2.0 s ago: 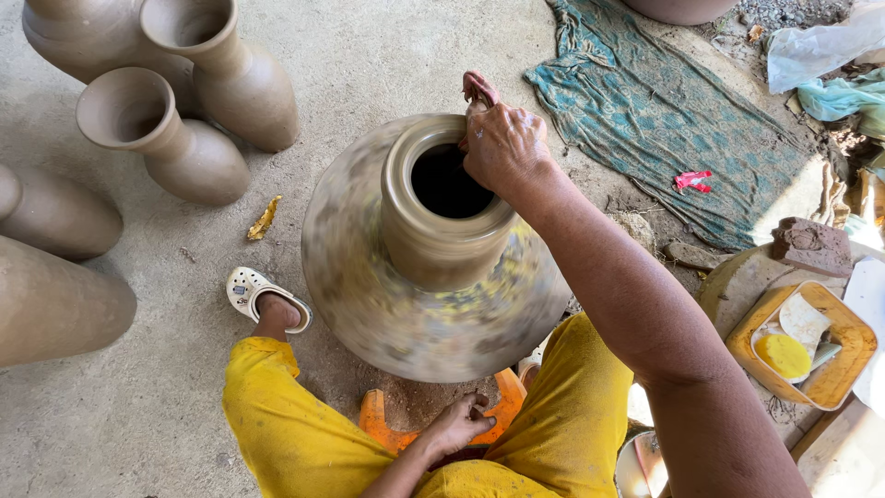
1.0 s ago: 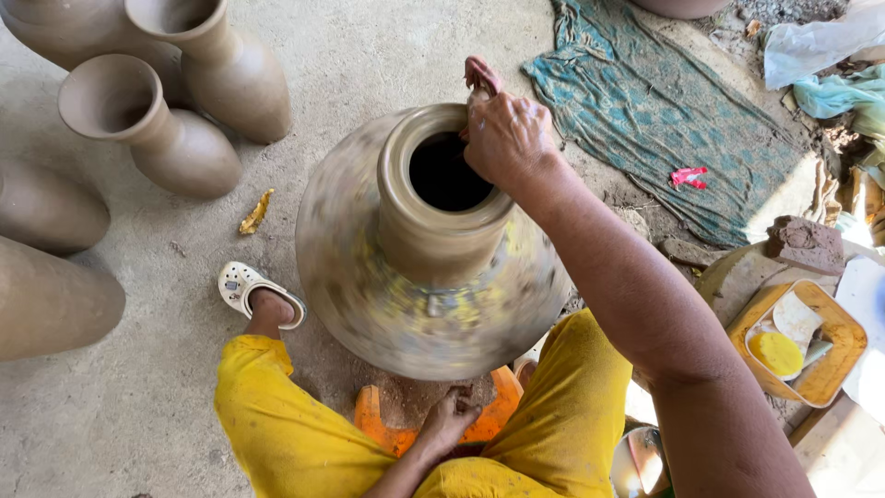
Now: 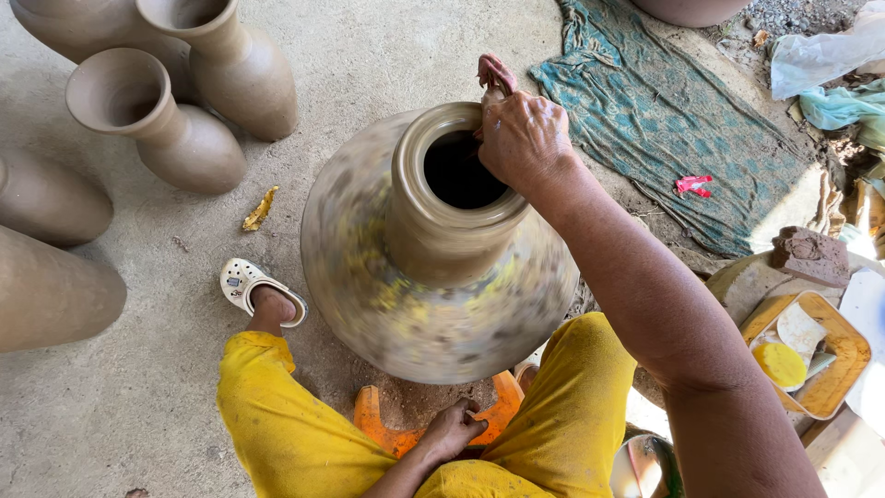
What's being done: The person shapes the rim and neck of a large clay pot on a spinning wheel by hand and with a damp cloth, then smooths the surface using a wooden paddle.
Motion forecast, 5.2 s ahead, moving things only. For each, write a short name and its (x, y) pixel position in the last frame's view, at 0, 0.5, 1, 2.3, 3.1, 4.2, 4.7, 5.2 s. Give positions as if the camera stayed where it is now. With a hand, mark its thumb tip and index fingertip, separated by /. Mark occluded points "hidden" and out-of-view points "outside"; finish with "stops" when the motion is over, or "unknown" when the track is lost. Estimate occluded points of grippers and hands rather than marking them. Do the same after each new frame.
left hand: (485, 426)/(475, 409) (486, 426)/(477, 404) (322, 227)/(287, 214) (495, 423)/(485, 404) (480, 417)/(474, 396) (494, 422)/(486, 405) (394, 280)/(380, 259) (442, 372)/(428, 364)
right hand: (494, 136)/(505, 116) (492, 138)/(504, 120) (499, 133)/(505, 108) (503, 124)/(511, 103) (495, 125)/(501, 101) (494, 118)/(496, 97) (488, 122)/(500, 96) (497, 111)/(507, 95)

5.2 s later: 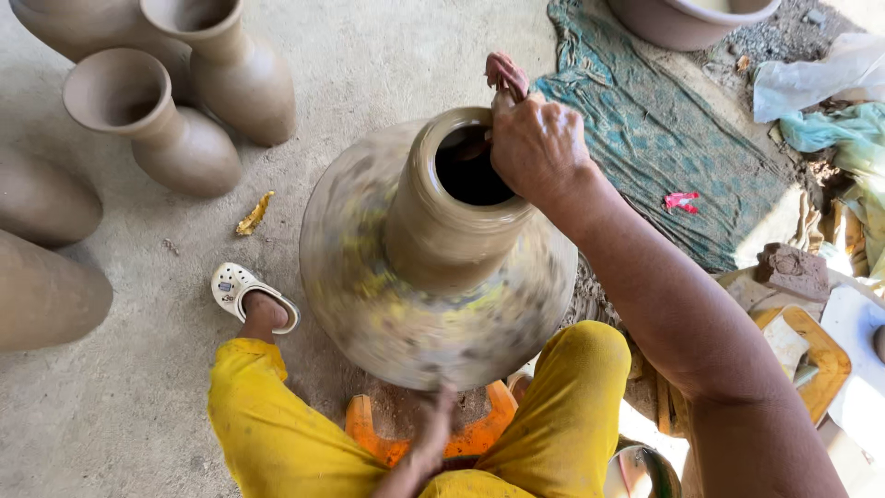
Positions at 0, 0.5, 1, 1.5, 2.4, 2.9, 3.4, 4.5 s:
small reddish damp cloth: (505, 75) (506, 70) (513, 75) (508, 70) (516, 68) (512, 69) (516, 62) (523, 70)
left hand: (441, 377)/(426, 369) (500, 425)/(489, 405) (304, 234)/(286, 223) (482, 421)/(477, 402) (484, 433)/(474, 412) stops
right hand: (508, 118)/(518, 103) (504, 121)/(518, 106) (517, 124)/(524, 99) (506, 121)/(516, 106) (519, 115)/(528, 95) (511, 123)/(521, 102) (475, 147)/(516, 95) (523, 133)/(532, 116)

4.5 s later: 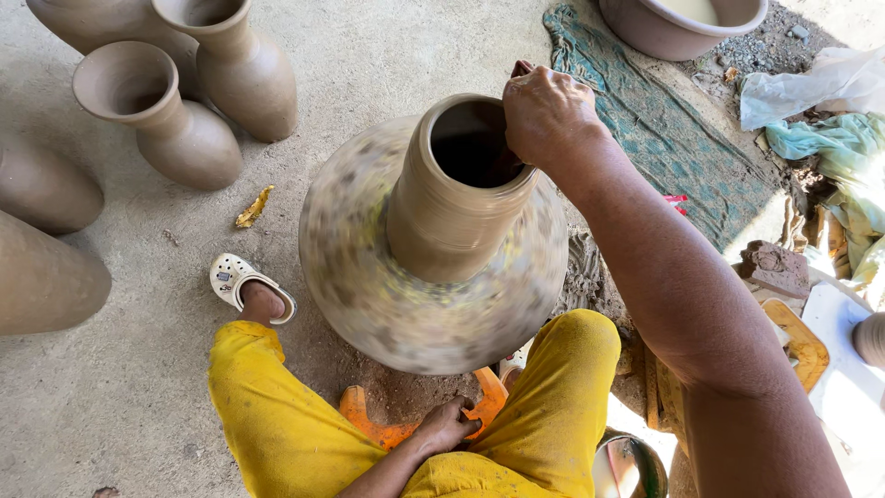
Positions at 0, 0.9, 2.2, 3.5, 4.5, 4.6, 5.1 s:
tall wet clay pot: (459, 190) (460, 186) (447, 174) stops
small reddish damp cloth: (521, 73) (525, 70) hidden (611, 455) (611, 455) (611, 455) hidden
flat orange-brown wooden paddle: hidden hidden hidden (604, 447) (748, 303) (682, 225) (517, 173)
left hand: (480, 425)/(469, 405) (482, 422)/(470, 402) (445, 407)/(443, 387) (454, 420)/(446, 396) (463, 396)/(417, 371) (486, 421)/(474, 397) (474, 425)/(468, 402)
right hand: (521, 131)/(530, 115) (525, 132)/(535, 108) (883, 282)/outside (601, 462)/(623, 430) (775, 322)/(786, 323) (694, 236)/(701, 231) (516, 184)/(511, 166)

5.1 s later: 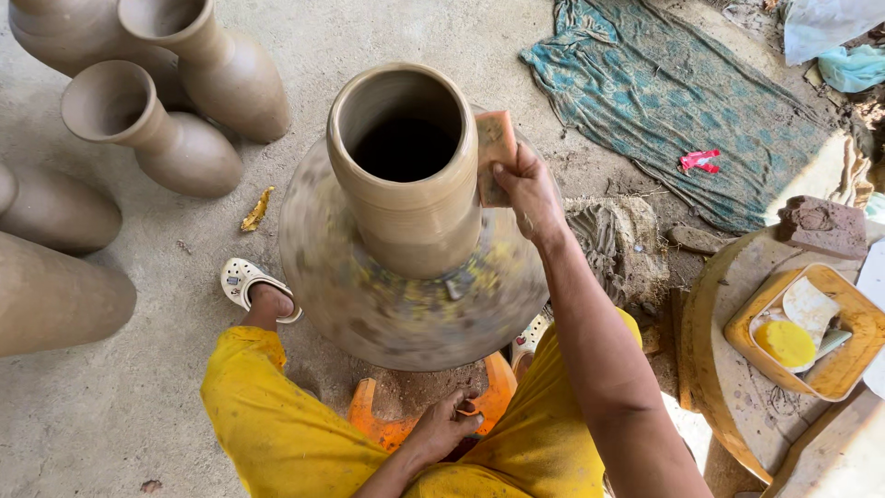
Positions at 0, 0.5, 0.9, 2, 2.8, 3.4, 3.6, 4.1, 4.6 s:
tall wet clay pot: (408, 173) (408, 173) (408, 173) (408, 173) (417, 180) (417, 178) (418, 181) stops
flat orange-brown wooden paddle: (495, 156) (502, 160) (505, 160) (509, 168) (510, 160) (507, 156) stops
left hand: (479, 419)/(475, 395) (429, 348)/(425, 346) (309, 294)/(292, 302) (448, 416)/(455, 397) (506, 94)/(487, 131) (492, 61)/(462, 105) (492, 67)/(469, 99) stops
right hand: (496, 168)/(488, 149) (499, 164)/(493, 145) (501, 166)/(497, 144) (502, 175)/(499, 154) (503, 165)/(502, 143) (504, 165)/(503, 139) (500, 166)/(500, 137) stops

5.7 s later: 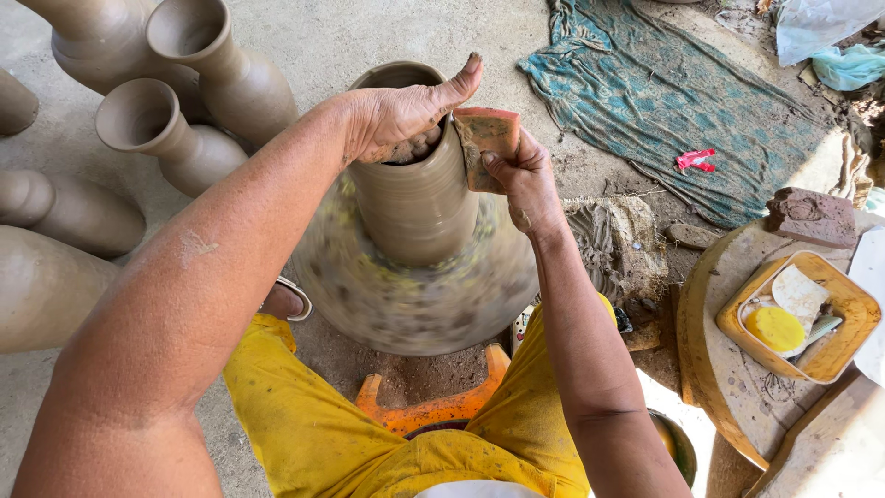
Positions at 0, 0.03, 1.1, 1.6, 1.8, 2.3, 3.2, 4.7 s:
left hand: (470, 71)/(454, 100) (470, 70)/(453, 100) (466, 64)/(455, 119) (471, 70)/(455, 144) (475, 67)/(452, 129) (477, 74)/(456, 104) (486, 84)/(470, 99) (488, 91)/(467, 115)
right hand: (483, 154)/(481, 127) (483, 154)/(481, 126) (481, 147)/(481, 119) (481, 139)/(478, 113) (478, 139)/(477, 109) (481, 139)/(478, 107) (478, 137)/(475, 101) (474, 152)/(471, 129)

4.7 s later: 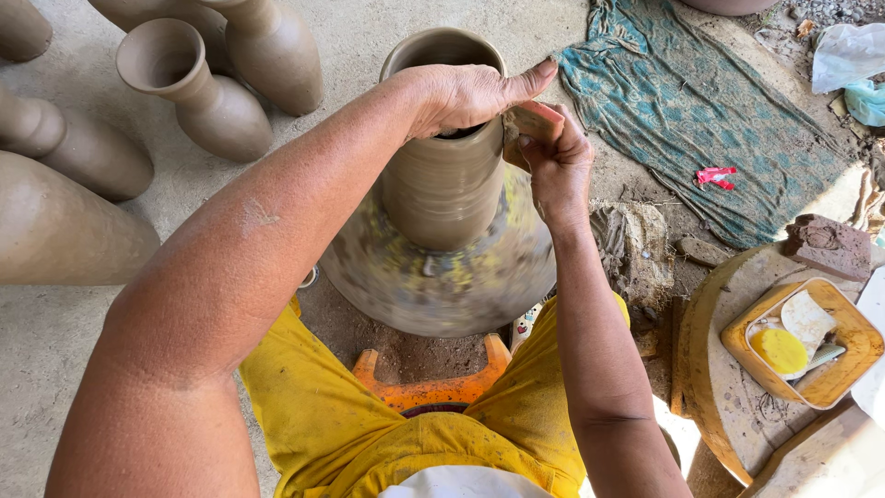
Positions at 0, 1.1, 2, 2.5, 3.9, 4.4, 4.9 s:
round pottery wheel: (440, 216) (440, 216) (441, 205) (445, 193) stops
tall wet clay pot: (442, 148) (445, 143) (449, 126) stops
flat orange-brown wooden paddle: (534, 131) (531, 148) (522, 171) (518, 182) (711, 219) (714, 278) (643, 448)
left hand: (553, 77)/(515, 102) (550, 91)/(507, 103) (336, 218)/(286, 237) (475, 367)/(470, 360) (446, 375)/(444, 357) (384, 302)/(368, 278) (349, 242)/(313, 234)
right hand: (520, 140)/(521, 116) (520, 160)/(526, 137) (507, 179)/(513, 157) (510, 188)/(518, 173) (688, 235)/(704, 214) (709, 286)/(722, 268) (693, 443)/(715, 435)

